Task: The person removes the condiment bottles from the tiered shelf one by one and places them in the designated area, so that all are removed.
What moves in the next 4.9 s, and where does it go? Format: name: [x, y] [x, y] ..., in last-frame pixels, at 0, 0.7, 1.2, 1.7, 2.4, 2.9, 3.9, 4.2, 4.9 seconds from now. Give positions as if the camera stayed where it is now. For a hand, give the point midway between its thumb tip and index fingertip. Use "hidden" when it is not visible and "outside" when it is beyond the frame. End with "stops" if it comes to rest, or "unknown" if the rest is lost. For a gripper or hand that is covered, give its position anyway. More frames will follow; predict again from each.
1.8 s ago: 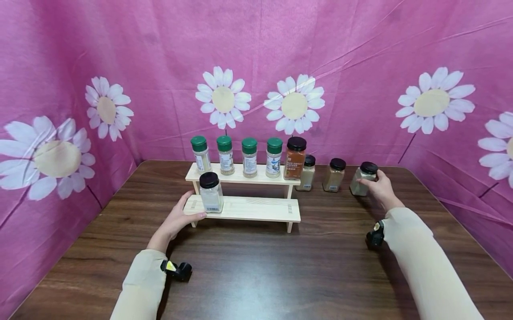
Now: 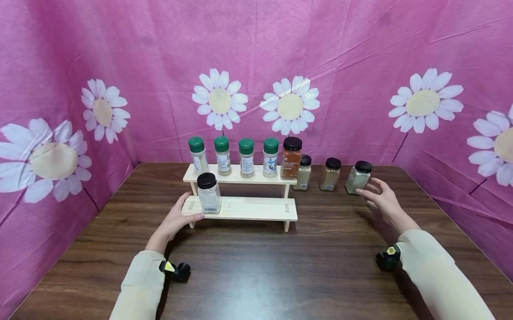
right hand: [373, 185] [367, 191] [351, 196] [336, 202] [314, 202] [291, 203] [254, 203] [242, 202] [224, 196]

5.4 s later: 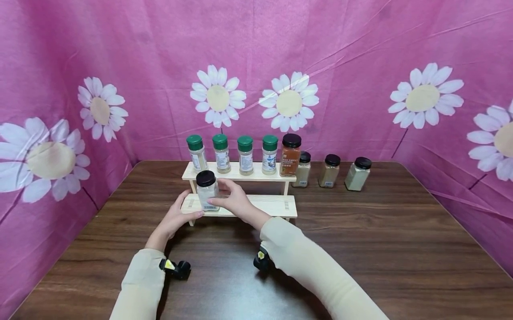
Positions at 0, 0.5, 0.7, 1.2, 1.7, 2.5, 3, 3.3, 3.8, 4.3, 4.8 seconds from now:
black-lidded square jar of white seasoning: [208, 191] [209, 191] [209, 191] [216, 194] [228, 195] [259, 202] [287, 201] [307, 200] [320, 198] [315, 193] [309, 190]
right hand: [214, 190] [211, 190] [211, 190] [218, 191] [231, 193] [264, 201] [294, 200] [314, 199] [328, 198] [322, 193] [316, 189]

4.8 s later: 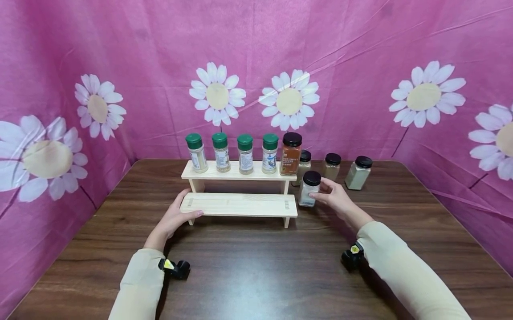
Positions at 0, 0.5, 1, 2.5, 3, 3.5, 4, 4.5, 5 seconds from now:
right hand: [316, 188] [314, 188] [314, 187] [321, 171] [315, 157] [301, 151] [298, 150] [298, 150] [302, 149]

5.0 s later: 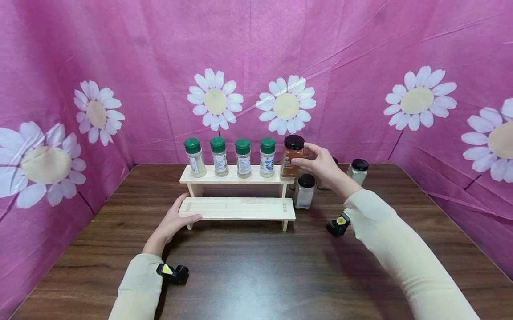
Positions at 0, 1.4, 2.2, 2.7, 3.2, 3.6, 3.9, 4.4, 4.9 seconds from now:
black-lidded square jar of red spice: [292, 156] [342, 163] [343, 182] [340, 189] [335, 191] stops
right hand: [299, 152] [353, 161] [354, 181] [351, 188] [347, 190] [346, 191] [345, 190] [348, 191] [350, 190]

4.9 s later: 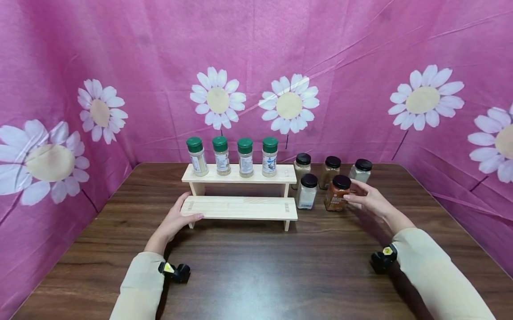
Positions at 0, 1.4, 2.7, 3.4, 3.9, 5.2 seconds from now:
right hand: [353, 190] [344, 157] [299, 154] [280, 157] [273, 157] [281, 159]

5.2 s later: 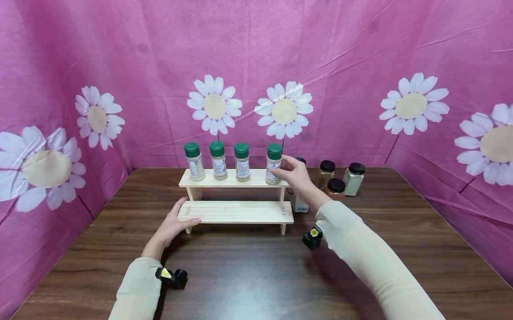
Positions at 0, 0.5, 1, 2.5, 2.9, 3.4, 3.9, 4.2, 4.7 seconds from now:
green-capped shaker bottle with blue and white label: [273, 164] [289, 163] [313, 159] [366, 174] [367, 184] [365, 191] [363, 195] stops
right hand: [277, 163] [294, 163] [317, 157] [374, 174] [374, 185] [372, 191] [369, 193] [370, 196] [369, 198]

